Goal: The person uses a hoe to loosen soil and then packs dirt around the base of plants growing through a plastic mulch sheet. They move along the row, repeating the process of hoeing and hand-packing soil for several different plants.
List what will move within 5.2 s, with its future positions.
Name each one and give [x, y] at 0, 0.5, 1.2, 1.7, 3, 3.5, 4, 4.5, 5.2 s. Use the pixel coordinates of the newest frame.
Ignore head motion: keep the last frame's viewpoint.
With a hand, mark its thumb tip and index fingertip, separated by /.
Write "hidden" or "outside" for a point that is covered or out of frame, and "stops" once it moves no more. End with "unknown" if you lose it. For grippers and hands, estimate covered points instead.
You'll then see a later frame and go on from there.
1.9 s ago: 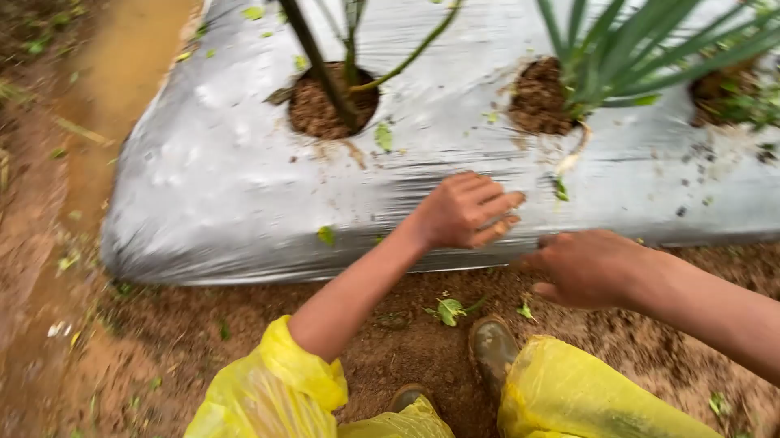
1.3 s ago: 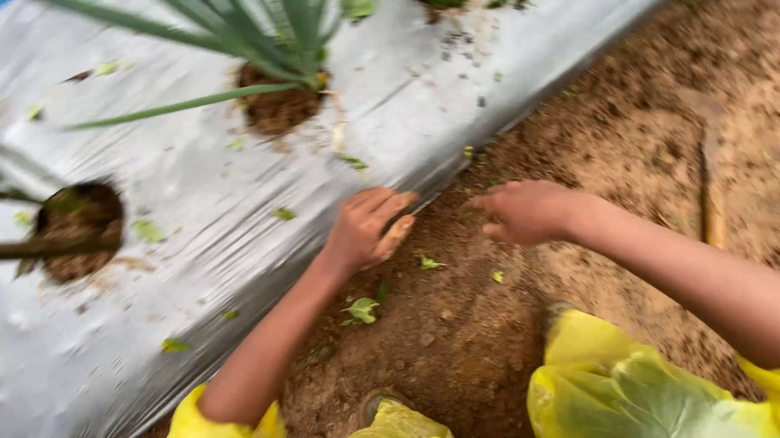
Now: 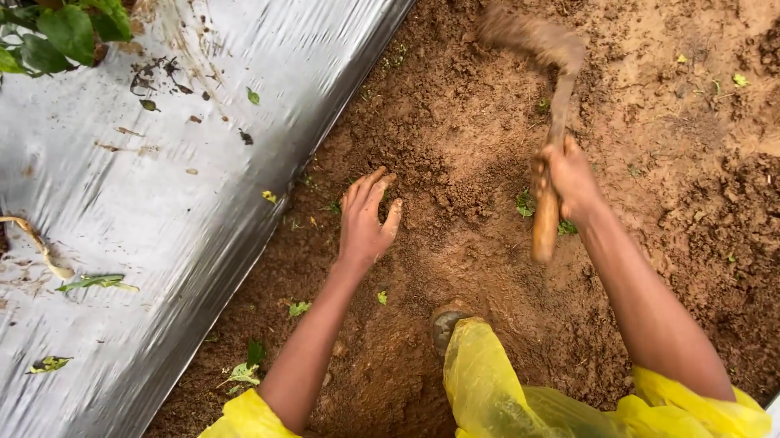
small hoe with wooden handle: [558, 128] [541, 144] [455, 211] [446, 213] [522, 157] [506, 168] [508, 202] [491, 216] [520, 155]
left hand: [396, 203]/[392, 177] [377, 200]/[374, 177] [358, 220]/[334, 194] [343, 230]/[316, 205] [361, 233]/[339, 206] [364, 224]/[361, 213] [366, 272]/[357, 260] [359, 234]/[351, 217] [379, 196]/[354, 166]
right hand: [540, 156]/[543, 147] [529, 174]/[522, 180] [464, 248]/[465, 232] [452, 238]/[452, 235] [504, 188]/[505, 188] [504, 209]/[499, 198] [513, 234]/[505, 233] [487, 242]/[484, 237] [434, 157]/[427, 133]

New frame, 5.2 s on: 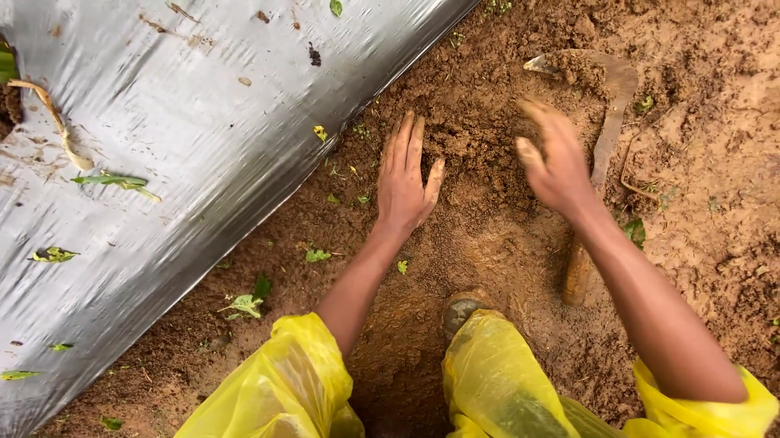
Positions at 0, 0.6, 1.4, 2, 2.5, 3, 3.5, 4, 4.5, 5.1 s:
large clump of brown soil: [469, 140] [437, 135] [386, 147] outside outside outside outside outside outside outside
left hand: [437, 160]/[420, 120] [428, 147]/[420, 119] [363, 152]/[351, 119] outside outside outside outside outside outside outside
right hand: [522, 134]/[521, 103] [454, 133]/[441, 111] [387, 140]/[375, 124] outside outside outside outside outside outside outside

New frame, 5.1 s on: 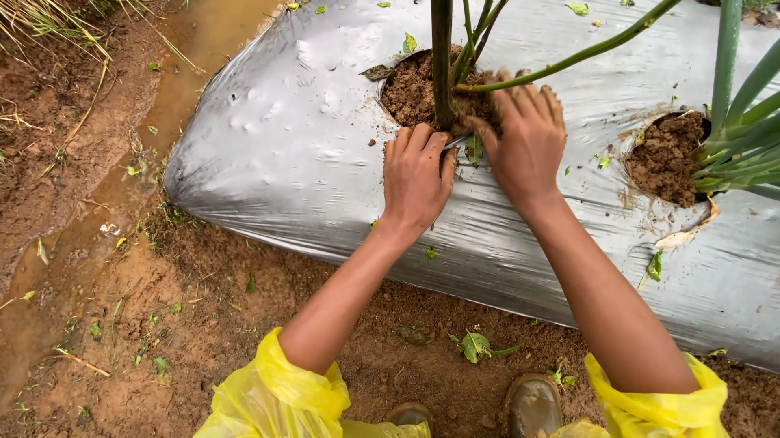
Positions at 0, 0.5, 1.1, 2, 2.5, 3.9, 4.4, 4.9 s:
left hand: [452, 153]/[447, 142] [454, 164]/[449, 145] [459, 144]/[452, 140] [446, 150]/[447, 142] [458, 155]/[453, 138] [459, 160]/[453, 142] [435, 159]/[432, 132] [434, 163]/[433, 140]
right hand: [471, 116]/[489, 87] [461, 136]/[467, 108] [487, 137]/[480, 103] [466, 184]/[461, 145] [472, 145]/[468, 105] [516, 121]/[503, 85] [481, 166]/[461, 136] [458, 127]/[466, 112]

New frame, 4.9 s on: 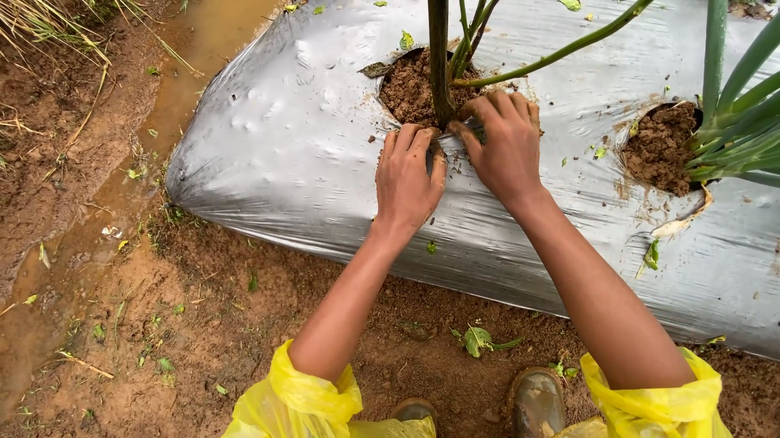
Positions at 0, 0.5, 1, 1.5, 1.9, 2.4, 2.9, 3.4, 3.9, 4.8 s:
dried pale onion leaf: [692, 214] [692, 214] [692, 214] [692, 214] [692, 214] [671, 222] [608, 317] [597, 355] stops
left hand: [434, 157]/[433, 135] [438, 158]/[437, 136] [439, 162]/[438, 138] [457, 169]/[464, 150] [584, 210]/[593, 193] [610, 234]/[640, 212] [670, 234]/[700, 207] [676, 281]/[711, 271] [699, 283]/[724, 272] [714, 237]/[758, 208]
right hand: [458, 122]/[465, 107] [469, 156]/[462, 137] [464, 169]/[453, 135] [502, 191]/[493, 166] [707, 319]/[708, 275] [676, 237]/[697, 210] [655, 346]/[647, 318] [761, 434]/[777, 423] outside outside/[678, 424]

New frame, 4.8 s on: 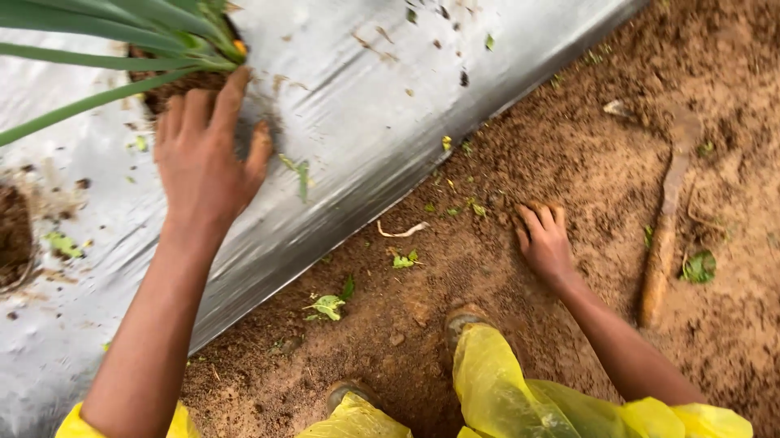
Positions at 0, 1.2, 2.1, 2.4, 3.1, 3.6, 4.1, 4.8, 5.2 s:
handful of brown soil: [534, 209] [363, 175] [100, 97] [98, 89] [97, 110] [125, 88] hidden hidden hidden
left hand: [263, 123]/[240, 73] [169, 143]/[157, 124] [169, 163]/[145, 132] [166, 155]/[139, 131] [157, 156]/[129, 128] [148, 150]/[130, 131] [191, 156]/[144, 115] [203, 154]/[165, 110] [207, 157]/[170, 109]
right hand: [522, 229]/[520, 208] [357, 154]/[355, 163] [73, 84]/[77, 88] [62, 79]/[82, 80] [135, 140]/[77, 101] [181, 176]/[152, 122] [419, 115]/[393, 101] [549, 118]/[583, 86] [535, 124]/[561, 99]

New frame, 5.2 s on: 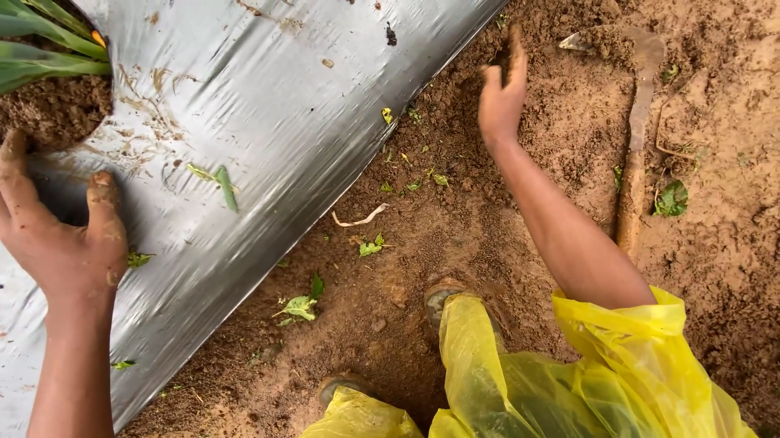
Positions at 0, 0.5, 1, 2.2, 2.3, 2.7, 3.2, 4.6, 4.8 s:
handful of brown soil: hidden hidden hidden hidden hidden hidden hidden [465, 92] [393, 98]
right hand: [486, 69]/[511, 36] [517, 153]/[521, 121] [468, 104]/[491, 84] [468, 132]/[459, 98] [472, 131]/[469, 99] [464, 148]/[457, 115] [483, 123]/[481, 101] [455, 116]/[455, 112] [377, 63]/[360, 70]

